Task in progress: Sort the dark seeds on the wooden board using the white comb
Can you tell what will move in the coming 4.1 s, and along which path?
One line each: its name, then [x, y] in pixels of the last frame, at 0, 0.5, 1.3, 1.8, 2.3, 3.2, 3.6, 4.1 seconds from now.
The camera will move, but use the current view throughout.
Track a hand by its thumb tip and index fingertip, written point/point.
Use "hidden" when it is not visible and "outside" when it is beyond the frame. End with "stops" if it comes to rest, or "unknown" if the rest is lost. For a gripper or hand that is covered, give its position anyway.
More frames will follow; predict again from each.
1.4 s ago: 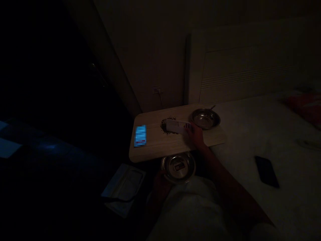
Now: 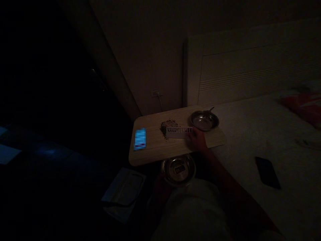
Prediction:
white comb: [180, 133] [179, 134] [178, 138] [179, 138] [172, 142] [174, 148] [179, 144] [182, 146]
right hand: [187, 133]/[187, 132] [187, 135]/[188, 134] [187, 137]/[187, 136] [187, 138]/[188, 138] [181, 141]/[181, 141] [179, 145]/[179, 145] [186, 142]/[188, 140] [191, 145]/[191, 143]

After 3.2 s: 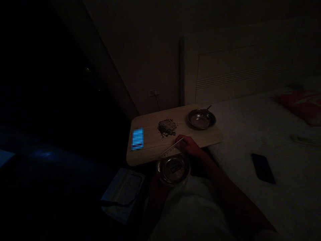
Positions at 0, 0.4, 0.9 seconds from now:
white comb: [171, 147] [176, 143] [180, 145]
right hand: [176, 145]/[177, 144] [184, 141]/[185, 139] [188, 144]/[189, 142]

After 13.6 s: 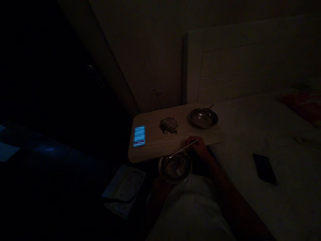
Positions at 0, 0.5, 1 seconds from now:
white comb: [183, 149] [184, 147] [182, 142]

